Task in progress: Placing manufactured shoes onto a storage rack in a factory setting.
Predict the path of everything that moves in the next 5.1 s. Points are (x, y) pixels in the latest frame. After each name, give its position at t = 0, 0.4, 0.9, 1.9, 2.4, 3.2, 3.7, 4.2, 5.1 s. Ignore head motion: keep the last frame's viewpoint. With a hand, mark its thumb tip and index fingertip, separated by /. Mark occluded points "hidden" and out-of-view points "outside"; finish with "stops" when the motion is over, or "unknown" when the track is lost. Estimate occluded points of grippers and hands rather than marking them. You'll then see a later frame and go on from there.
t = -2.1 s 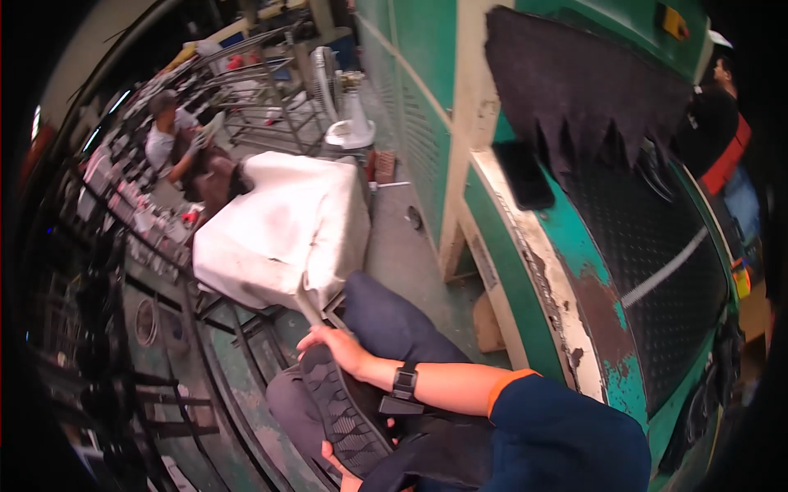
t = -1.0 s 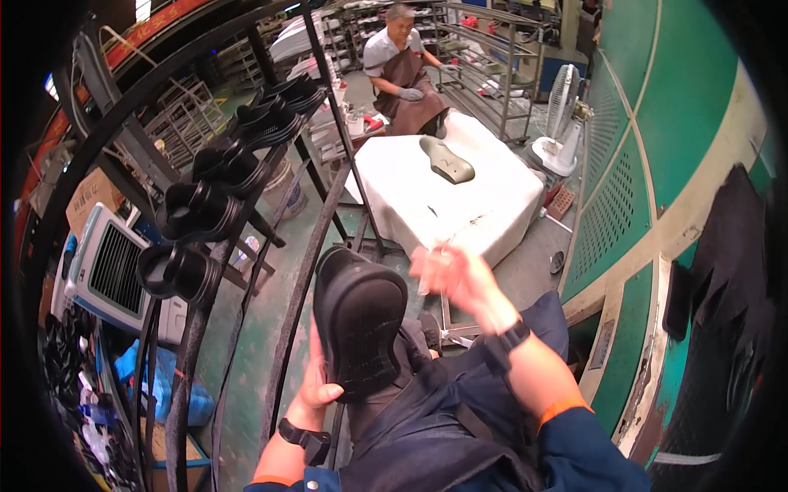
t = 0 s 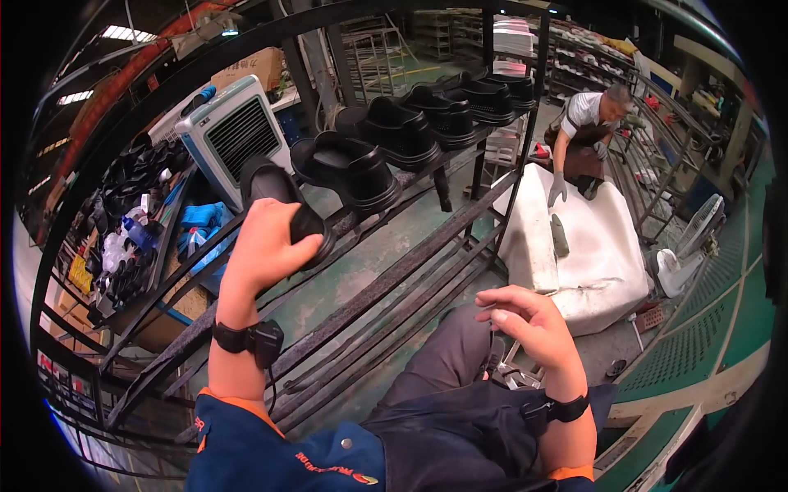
black leather shoe: (283, 207) hidden hidden hidden hidden (300, 212) stops
black leather shoe: hidden hidden hidden hidden outside (493, 407) (491, 404) (505, 397) (498, 402)
left hand: (314, 246)/(302, 226) (429, 287)/(439, 256) (493, 329)/(498, 321) (501, 339)/(509, 335) (584, 464)/(655, 397) (494, 391)/(498, 384) (538, 354)/(541, 367) (538, 358)/(547, 374) (483, 394)/(492, 413)
right hand: (498, 316)/(486, 297) (575, 304)/(567, 290) unknown

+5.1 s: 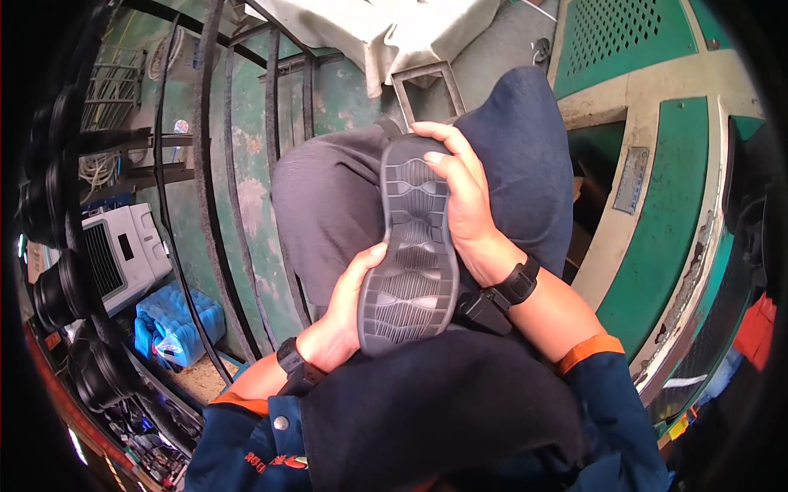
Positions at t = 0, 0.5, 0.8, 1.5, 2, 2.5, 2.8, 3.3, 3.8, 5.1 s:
black leather shoe: (411, 246) (403, 255) (258, 244) (239, 263) (165, 200) (129, 418) (130, 424) hidden hidden hidden
olive green shoe last: hidden hidden (419, 154) outside outside outside outside outside outside hidden
left hand: (384, 251)/(422, 254) (363, 283)/(396, 245) (242, 337)/(283, 206) (249, 335)/(244, 243) (348, 303)/(279, 301) (154, 416)/(148, 426) (151, 414)/(136, 428) (206, 266)/(203, 249) (317, 168)/(316, 151) (514, 269)/(574, 216)
right hand: (431, 160)/(417, 134) (427, 128)/(416, 120) (474, 168)/(439, 165) (353, 46)/(331, 68) (213, 270)/(212, 103) (194, 248)/(188, 244) (256, 189)/(244, 184) (690, 69)/(635, 24) (756, 218)/(757, 218) unknown

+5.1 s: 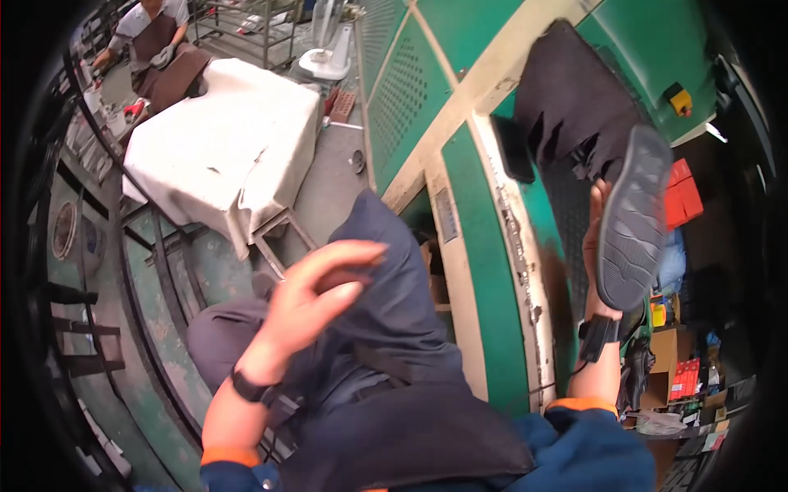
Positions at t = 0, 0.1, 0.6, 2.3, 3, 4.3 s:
black leather shoe: (632, 219) (566, 239) (323, 320) (306, 332) (311, 343) (203, 353)
left hand: (354, 289)/(373, 250) (412, 292)/(429, 228) (295, 315)/(319, 306) (282, 333)/(314, 323) (297, 362)/(335, 349) (226, 429)/(186, 356)
right hand: (644, 219)/(611, 191) (608, 189)/(563, 151) (323, 242)/(314, 246) (295, 237)/(281, 264) (279, 250)/(270, 277) (226, 183)/(208, 206)

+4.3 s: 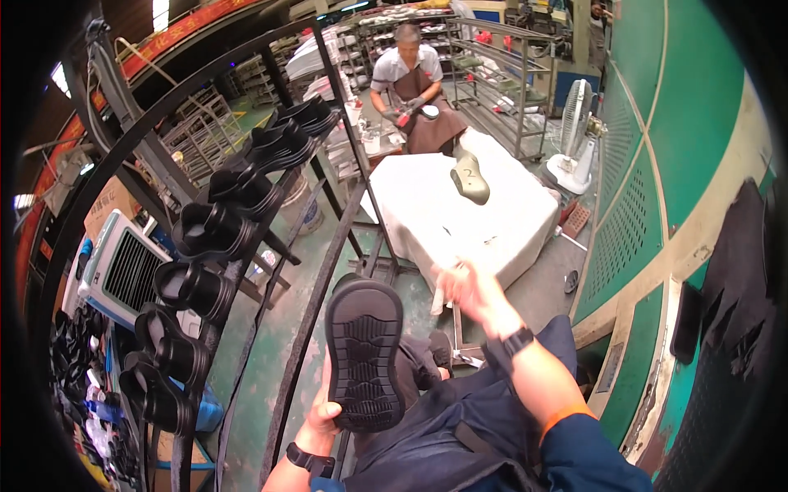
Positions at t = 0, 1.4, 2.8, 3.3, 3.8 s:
black leather shoe: (364, 354) (152, 443) stops
left hand: (336, 405)/(349, 347) (190, 451)/(148, 457) (419, 356)/(423, 343) (419, 356)/(418, 346) (409, 357)/(410, 347)
right hand: (459, 255)/(436, 263) (384, 343)/(371, 338) (708, 308)/(710, 292) (584, 156)/(574, 143) (528, 109)/(516, 96)

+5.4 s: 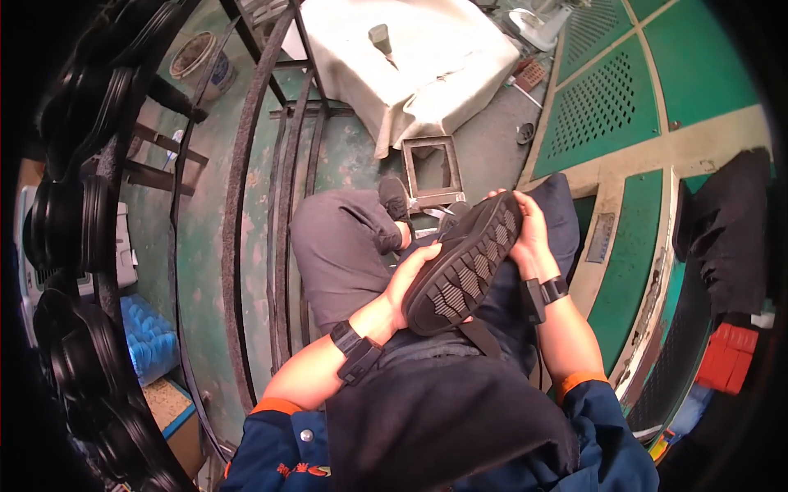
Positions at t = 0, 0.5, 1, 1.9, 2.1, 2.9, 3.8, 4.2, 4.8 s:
black leather shoe: (463, 263) (434, 268) (426, 276) (441, 285) (440, 267) (444, 267) (452, 243) (327, 217) (403, 178)
olive green shoe last: hidden hidden hidden hidden hidden hidden (473, 230) (408, 72) (403, 58)
left hand: (440, 246)/(471, 249) (423, 196)/(405, 180) (432, 187)/(442, 195) (455, 200)/(476, 203) (442, 184)/(462, 187) (417, 293)/(429, 263) (392, 349)/(393, 238) (323, 312)/(303, 210) (476, 274)/(438, 266)
right hand: (517, 192)/(501, 191) (460, 185)/(443, 193) (441, 200)/(425, 201) (463, 208)/(447, 210) (473, 175)/(452, 186) (489, 182)/(461, 170) (493, 188)/(467, 193) (495, 94)/(461, 89) (454, 188)/(425, 147)

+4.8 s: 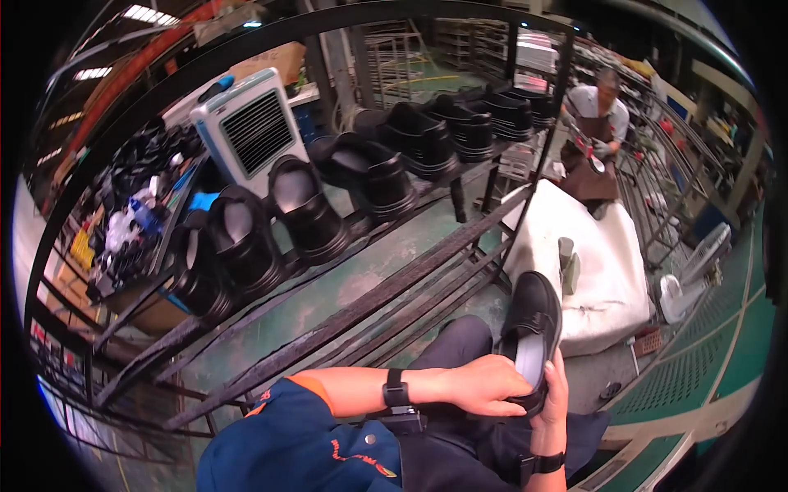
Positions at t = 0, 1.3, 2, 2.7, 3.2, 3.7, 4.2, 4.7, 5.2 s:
black leather shoe: (529, 338) (166, 301) hidden hidden (167, 312) stops
left hand: (521, 414)/(506, 396) (174, 321)/(161, 310) (459, 326)/(470, 321) (483, 356)/(492, 351) (504, 360)/(509, 354) (495, 365)/(501, 357) (496, 349)/(506, 345) (594, 456)/(625, 443) (502, 401)/(510, 415)
right hand: (547, 364)/(549, 336) (585, 363)/(569, 348) (676, 398)/(677, 367) unknown

